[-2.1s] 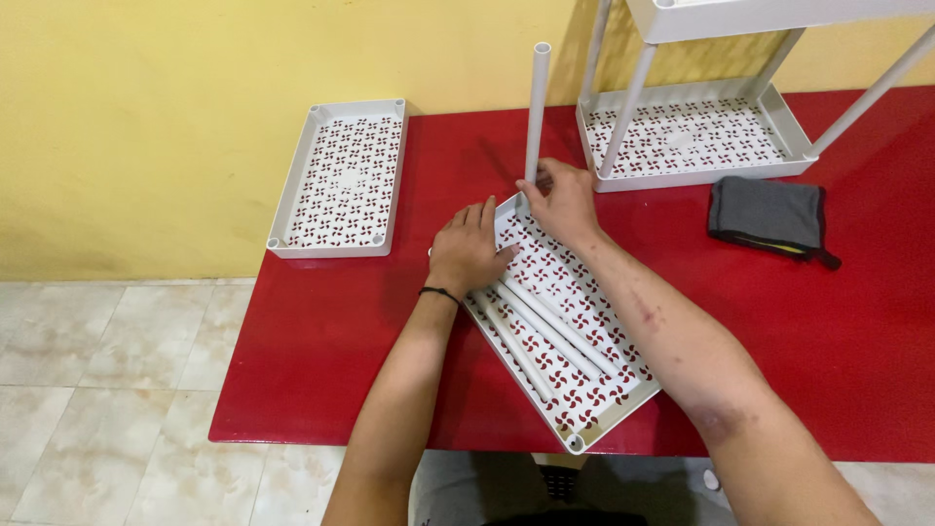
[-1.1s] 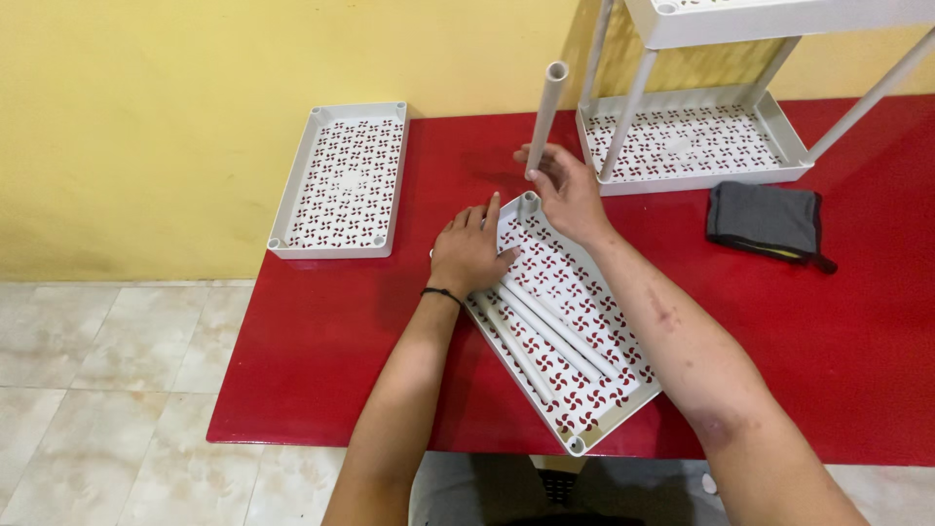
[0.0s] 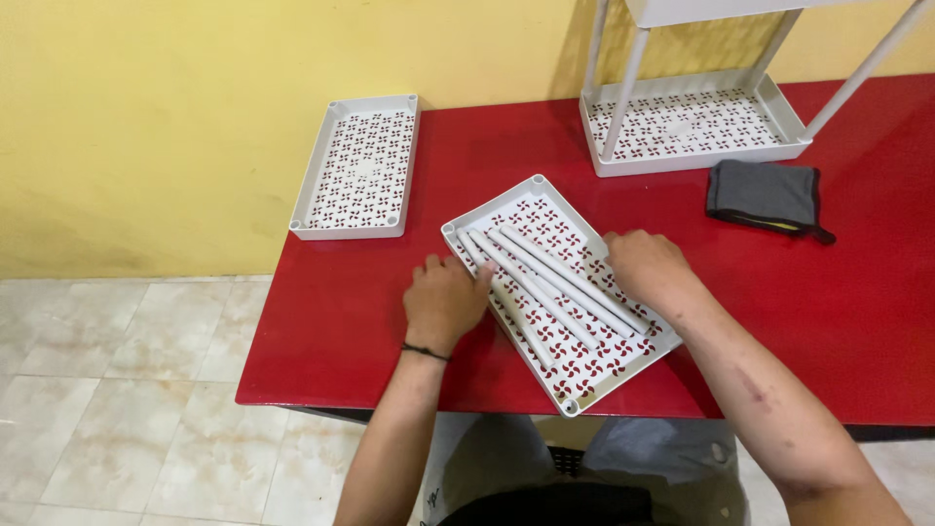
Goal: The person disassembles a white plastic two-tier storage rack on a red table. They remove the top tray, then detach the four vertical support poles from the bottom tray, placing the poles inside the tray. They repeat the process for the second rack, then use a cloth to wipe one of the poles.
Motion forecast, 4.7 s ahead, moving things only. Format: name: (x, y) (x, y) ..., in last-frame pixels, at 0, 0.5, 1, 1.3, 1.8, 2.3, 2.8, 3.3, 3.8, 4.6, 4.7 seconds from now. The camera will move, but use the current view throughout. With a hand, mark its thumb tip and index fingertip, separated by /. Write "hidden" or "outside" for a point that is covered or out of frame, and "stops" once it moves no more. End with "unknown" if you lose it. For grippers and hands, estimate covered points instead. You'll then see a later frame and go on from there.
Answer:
white perforated plastic tray: (558, 292) (528, 249) (379, 162) (355, 167) (356, 166) (362, 167) (360, 163) (387, 149) stops
white plastic pole: (576, 279) (547, 236) (398, 164) (376, 166) (366, 168) (376, 168) (385, 163) stops
white perforated rack top tray: (745, 6) (745, 6) (745, 6) (745, 6) (745, 6) (745, 6) (745, 6) (745, 6) outside outside outside
white perforated rack bottom tray: (687, 124) (687, 124) (687, 124) (687, 124) (687, 124) (687, 124) (687, 124) (687, 124) (677, 137) (597, 168) (601, 169)
white plastic pole: (773, 48) (773, 48) (773, 48) (773, 48) (773, 48) (773, 48) (773, 48) (773, 48) (779, 56) (699, 96) (706, 93)
white plastic pole: (862, 72) (862, 72) (862, 72) (862, 72) (862, 72) (862, 72) (862, 72) (862, 72) (847, 86) (738, 138) (742, 140)
left hand: (489, 273)/(452, 278) (467, 245)/(441, 207) (333, 197)/(330, 190) (296, 209)/(302, 203) (297, 209)/(304, 215) (300, 209)/(305, 217) (303, 199)/(292, 204) (566, 125)/(546, 105) (635, 49)/(623, 42) (544, 90)/(505, 50) (564, 90)/(514, 55)
right hand: (612, 259)/(613, 249) (598, 223)/(598, 213) (446, 160)/(449, 160) (412, 164)/(414, 164) (408, 169)/(419, 163) (414, 170)/(420, 169) (424, 160)/(436, 163) (683, 154)/(689, 156) (882, 54)/(907, 26) (799, 66)/(763, 87) (799, 67)/(760, 91)

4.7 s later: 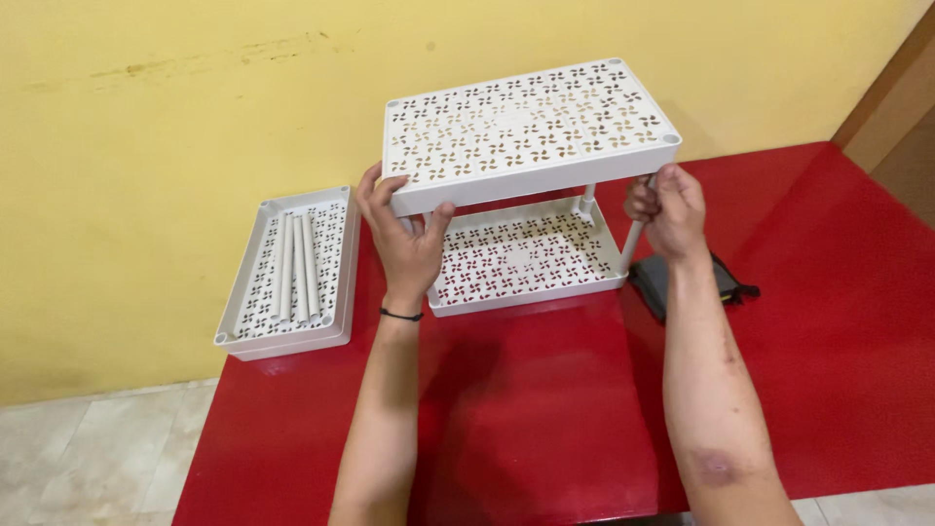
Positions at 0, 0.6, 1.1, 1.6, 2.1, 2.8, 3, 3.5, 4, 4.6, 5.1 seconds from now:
white perforated rack top tray: (523, 126) (524, 119) (556, 113) (500, 112) (483, 101) (505, 113) (531, 107) (533, 101) (482, 123) (498, 129) (532, 121)
white perforated rack bottom tray: (520, 257) (522, 254) (539, 264) (518, 275) (511, 260) (529, 266) (547, 262) (549, 260) (492, 262) (510, 264) (532, 260)
white plastic pole: (589, 196) (594, 193) hidden hidden hidden hidden (443, 157) (445, 153) (366, 196) (402, 263) (460, 277)
white plastic pole: (637, 231) (638, 232) (678, 133) (593, 137) hidden hidden hidden hidden (431, 198) hidden hidden
left hand: (454, 201)/(402, 172) (460, 196)/(395, 169) (428, 189)/(385, 152) (440, 221)/(387, 171) (482, 209)/(402, 167) (515, 237)/(463, 181) (546, 249)/(530, 191) (506, 220)/(515, 169) (426, 189)/(333, 171) (428, 211)/(367, 164) (445, 242)/(435, 181)
right hand: (672, 166)/(647, 186) (673, 162)/(651, 196) (605, 172)/(639, 138) (551, 233)/(566, 189) (583, 179)/(556, 184) (647, 170)/(632, 195) (694, 156)/(703, 156) (522, 211)/(639, 145) (581, 204)/(623, 150) (646, 175)/(654, 126) (665, 134)/(689, 142)

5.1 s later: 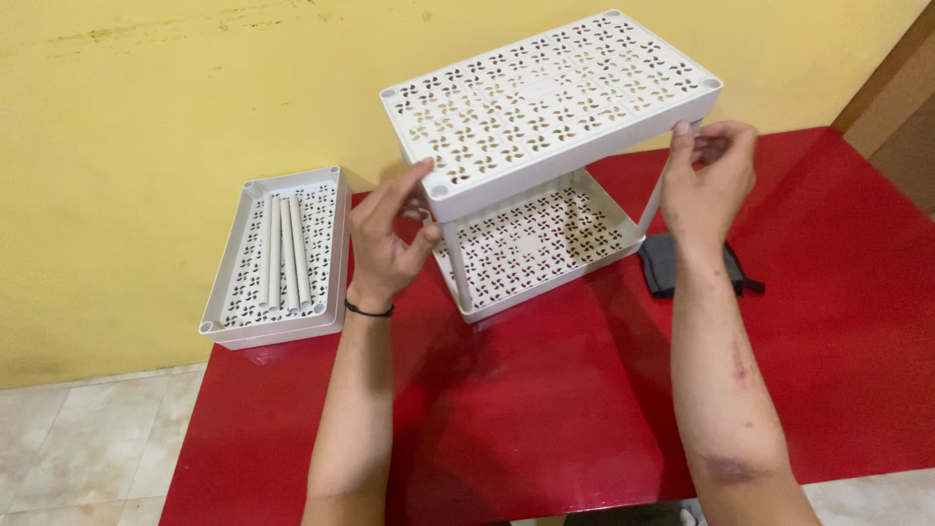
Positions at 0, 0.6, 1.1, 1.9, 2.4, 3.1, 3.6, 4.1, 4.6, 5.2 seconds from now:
white perforated rack top tray: (544, 94) (548, 86) (520, 90) (481, 90) (526, 106) (543, 100) (542, 93) (565, 91) (556, 90) (561, 108)
white perforated rack bottom tray: (529, 244) (539, 256) (516, 257) (495, 252) (507, 274) (530, 255) (523, 249) (536, 251) (537, 258) (541, 276)
white plastic pole: (456, 263) (530, 273) (553, 268) (564, 260) (555, 301) (421, 256) (425, 260) (453, 274) (450, 268) (477, 312)
white plastic pole: hidden (419, 197) (421, 236) (420, 247) (418, 266) (430, 215) (424, 189) (418, 161) (422, 187) (425, 231)
left hand: (444, 227)/(431, 161) (530, 312)/(511, 175) (476, 202)/(410, 143) (490, 209)/(406, 172) (474, 233)/(399, 165) (371, 166)/(378, 149) (455, 201)/(424, 156) (500, 221)/(463, 168) (429, 166)/(368, 117) (452, 201)/(398, 111)
right hand: (675, 111)/(698, 121) (550, 213)/(575, 137) (578, 189)/(528, 191) (596, 183)/(564, 227) (636, 145)/(600, 158) (725, 137)/(689, 172) (695, 116)/(734, 103) (710, 101)/(741, 76) (702, 104)/(727, 67) (701, 106)/(727, 69)

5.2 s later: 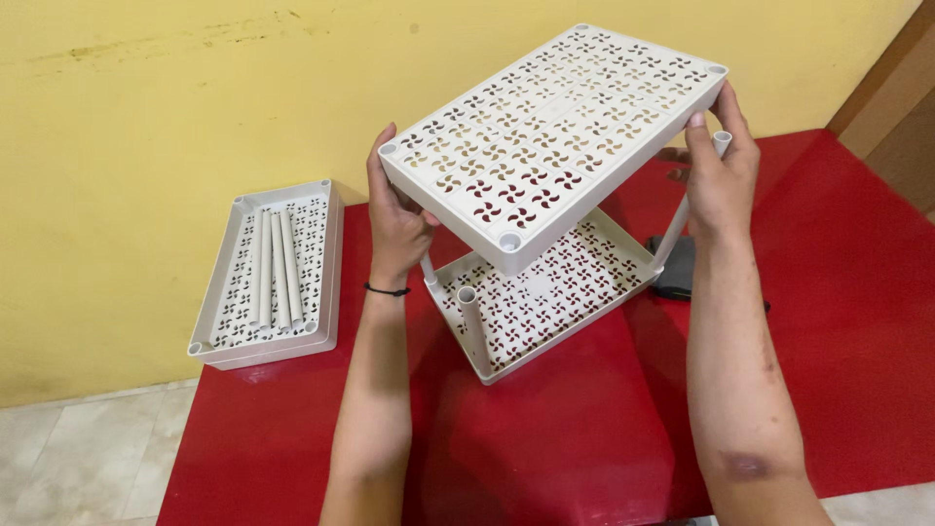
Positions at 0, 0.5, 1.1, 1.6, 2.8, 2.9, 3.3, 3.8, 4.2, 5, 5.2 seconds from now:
white perforated rack top tray: (555, 123) (551, 125) (556, 122) (574, 169) (450, 202) (442, 209) (410, 260) (388, 271) (378, 265) stops
white perforated rack bottom tray: (541, 289) (542, 290) (555, 355) (555, 355) (555, 355) (555, 355) (555, 355) (555, 355) (555, 355) (553, 358) (550, 339)
white plastic pole: (476, 330) (477, 328) (596, 465) (596, 465) (596, 465) (596, 465) (596, 465) (596, 465) (596, 465) (600, 459) (641, 417)
white plastic pole: (421, 251) (421, 249) (421, 359) (421, 359) (421, 359) (421, 359) (421, 359) (421, 359) (421, 359) (432, 362) (455, 364)
left hand: (447, 219)/(392, 129) (416, 214)/(398, 144) (400, 186)/(396, 147) (439, 257)/(422, 221) (414, 203)/(447, 197) (396, 211)/(430, 201) (361, 257)/(380, 256) (345, 290)/(350, 284) (362, 290)/(356, 283) (474, 440)/(468, 381) (494, 444)/(476, 388)
right hand: (696, 118)/(720, 80) (668, 127)/(703, 85) (686, 117)/(714, 77) (697, 114)/(702, 89) (440, 248)/(434, 211) (460, 237)/(470, 201) (479, 287)/(466, 257) (433, 296)/(440, 272) (421, 291)/(425, 264) (602, 328)/(629, 322) (609, 307)/(624, 294)

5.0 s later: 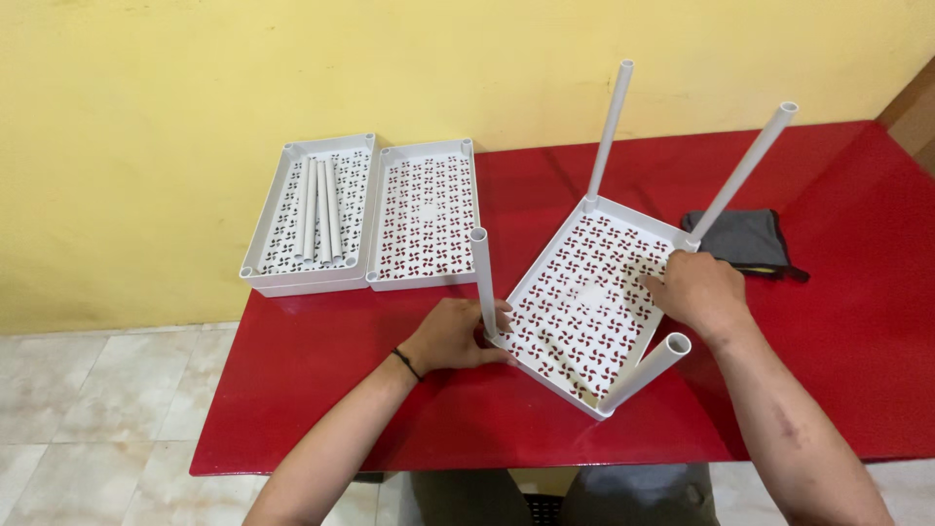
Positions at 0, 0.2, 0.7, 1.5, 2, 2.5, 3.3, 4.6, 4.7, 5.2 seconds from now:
white perforated rack bottom tray: (592, 300) (588, 284) (559, 204) (554, 199) (555, 194) (545, 197) (549, 199) (549, 198) (549, 199) (565, 206)
white plastic pole: (643, 374) (684, 342) (669, 197) (660, 188) (660, 176) (654, 171) (653, 177) (661, 169) (661, 170) (605, 164)
white plastic pole: (485, 283) (504, 291) (512, 207) (517, 200) stops
left hand: (514, 363)/(511, 311) (533, 370)/(517, 320) (541, 271)/(497, 239) (612, 271)/(610, 241) (612, 267)/(610, 237) (604, 266)/(602, 235) (520, 277)/(515, 250) (527, 275)/(525, 250) (527, 276)/(527, 248) (533, 287)/(536, 257)
right hand: (642, 275)/(668, 272) (649, 258)/(663, 249) (643, 232)/(632, 223) (625, 209)/(624, 223) (625, 193)/(629, 225) (623, 218)/(616, 203) (616, 246)/(622, 238) (620, 248)/(616, 238) (621, 249)/(615, 239) (606, 229)/(624, 232)

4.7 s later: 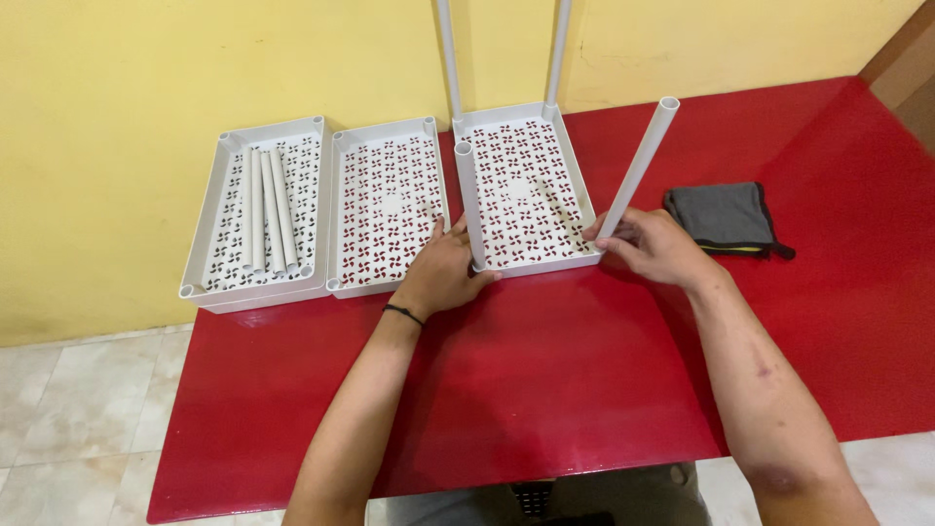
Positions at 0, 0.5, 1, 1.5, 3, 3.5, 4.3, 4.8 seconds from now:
white perforated rack bottom tray: (519, 190) (537, 197) (566, 200) (568, 199) (576, 198) (578, 199) (571, 200) (573, 220)
white plastic pole: (636, 172) (570, 163) (638, 166) stops
white plastic pole: (470, 205) (470, 205) (547, 227) (550, 225) (556, 216) (554, 214) (613, 116) (600, 229)
left hand: (498, 278)/(497, 247) (505, 290)/(508, 257) (540, 309)/(536, 250) (543, 301)/(533, 242) (543, 295)/(540, 250) (543, 291)/(544, 243) (543, 292)/(533, 262) (538, 297)/(525, 274)
right hand: (600, 244)/(593, 232) (584, 221)/(603, 222) (558, 233)/(569, 223) (526, 274)/(535, 258) (541, 275)/(526, 248) (543, 275)/(528, 255) (588, 206)/(603, 189) (615, 211)/(640, 184)

